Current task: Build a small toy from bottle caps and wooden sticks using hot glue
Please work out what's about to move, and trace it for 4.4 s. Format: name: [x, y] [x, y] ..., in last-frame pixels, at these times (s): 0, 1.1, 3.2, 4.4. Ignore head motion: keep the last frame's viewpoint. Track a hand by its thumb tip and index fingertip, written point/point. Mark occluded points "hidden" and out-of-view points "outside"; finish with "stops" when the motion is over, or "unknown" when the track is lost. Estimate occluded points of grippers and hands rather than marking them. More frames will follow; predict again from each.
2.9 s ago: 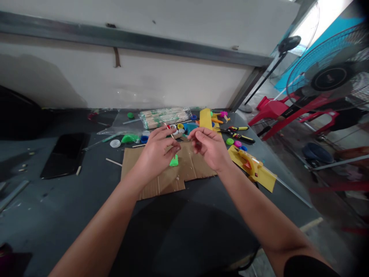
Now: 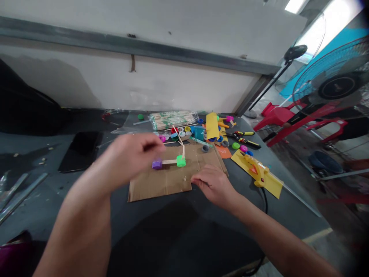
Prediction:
left hand: [165, 151]/[166, 157] [204, 165]/[204, 174] [148, 171]/[156, 167] [216, 182]/[223, 181]
right hand: [192, 181]/[192, 185] [210, 167]/[203, 163] [185, 162]/[181, 156] [198, 176]/[196, 177]

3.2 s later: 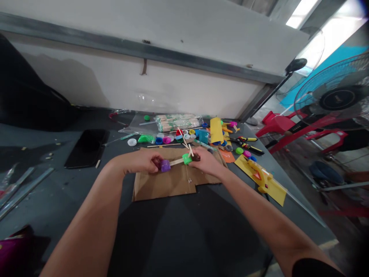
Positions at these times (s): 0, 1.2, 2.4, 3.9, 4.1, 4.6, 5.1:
large yellow paper piece: [216, 130] [216, 130] [216, 130] [222, 123] [245, 120] [214, 212] [204, 175]
left hand: [154, 171]/[161, 167] [224, 184]/[230, 184] [226, 188]/[217, 189] unknown
right hand: [190, 164]/[186, 157] [204, 177]/[202, 179] [205, 166]/[201, 163] [234, 129]/[229, 130] [269, 123]/[266, 122] [237, 167]/[231, 163] [215, 160]/[213, 151]

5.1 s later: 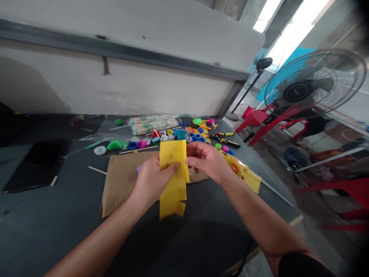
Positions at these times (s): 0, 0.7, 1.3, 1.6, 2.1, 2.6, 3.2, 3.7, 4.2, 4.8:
large yellow paper piece: [173, 179] [184, 192] [187, 203] [186, 202] [179, 233] [179, 233] [177, 219] [179, 210] [189, 200] [176, 157]
small yellow paper strip: hidden hidden hidden hidden hidden hidden [190, 191] [190, 181] [196, 173] [219, 157]
left hand: [179, 163]/[177, 163] [194, 180]/[192, 183] [190, 177]/[189, 188] [187, 177]/[186, 189] [186, 181]/[189, 182] [186, 179]/[186, 182] [183, 170]/[182, 174] [183, 167]/[180, 166] [185, 172]/[183, 170] [156, 144]/[153, 141]
right hand: [182, 161]/[183, 153] [196, 163]/[199, 161] [197, 169]/[196, 169] [198, 168]/[192, 166] [187, 185]/[194, 187] [184, 180]/[192, 186] [184, 177]/[193, 180] [187, 177]/[189, 178] [192, 169]/[197, 172] [218, 152]/[221, 156]

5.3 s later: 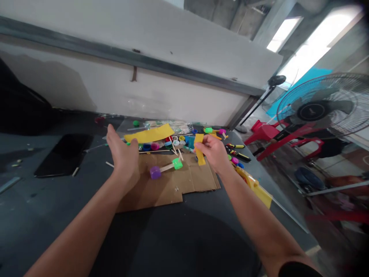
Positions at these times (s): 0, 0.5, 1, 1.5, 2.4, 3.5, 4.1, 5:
small yellow paper strip: [199, 149] [180, 156] [183, 158] [179, 164] [176, 163] [191, 143] [185, 151] [180, 149]
left hand: [135, 139]/[119, 124] [172, 144]/[171, 148] [173, 143]/[174, 150] [174, 152]/[175, 152] [176, 147]/[174, 152] [173, 145]/[174, 150] [169, 152]/[172, 155] [179, 149]/[177, 150]
right hand: [195, 144]/[197, 144] [172, 153]/[176, 147] [178, 146]/[180, 148] [179, 150]/[179, 149] [176, 146]/[179, 151] [193, 140]/[190, 133] [184, 150]/[179, 144] [181, 151]/[174, 145]

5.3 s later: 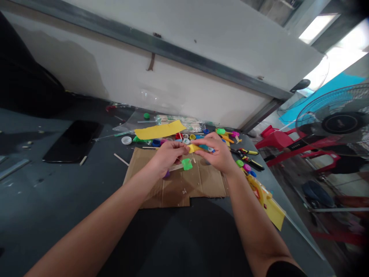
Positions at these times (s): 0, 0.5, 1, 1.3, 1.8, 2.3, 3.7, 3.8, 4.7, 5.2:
small yellow paper strip: [194, 148] [193, 150] [193, 152] [193, 152] [192, 153] [193, 151] [209, 208] [209, 208] outside [210, 183]
left hand: [191, 148]/[187, 153] [190, 151]/[187, 155] [190, 152]/[189, 156] [191, 153]/[189, 157] [190, 153]/[190, 158] [189, 152]/[189, 156] [199, 140]/[197, 144] [198, 140]/[197, 145] [167, 114]/[170, 116] [213, 170]/[209, 165]
right hand: [195, 151]/[190, 143] [196, 152]/[191, 147] [194, 155]/[192, 150] [193, 155]/[192, 150] [194, 155]/[191, 150] [195, 155]/[194, 149] [202, 148]/[202, 150] [202, 146]/[203, 149] [240, 270]/[226, 254] [215, 179]/[211, 176]

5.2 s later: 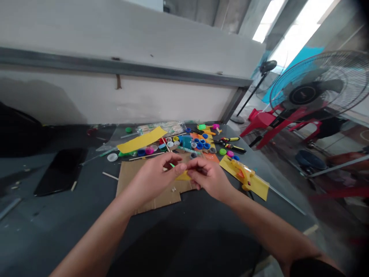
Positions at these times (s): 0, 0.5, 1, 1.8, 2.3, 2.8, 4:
small yellow paper strip: [184, 176] [196, 176] [190, 170] [172, 162] [178, 155] [185, 144] [171, 155]
left hand: [185, 165]/[184, 162] [189, 177]/[187, 185] [180, 170]/[178, 177] [171, 161]/[169, 167] [169, 153]/[168, 159] [155, 157]/[154, 156] [162, 155]/[162, 162]
right hand: [188, 172]/[186, 171] [192, 178]/[193, 179] [183, 171]/[185, 173] [174, 161]/[177, 163] [173, 158]/[176, 160] [178, 147]/[184, 151] [164, 158]/[168, 160]

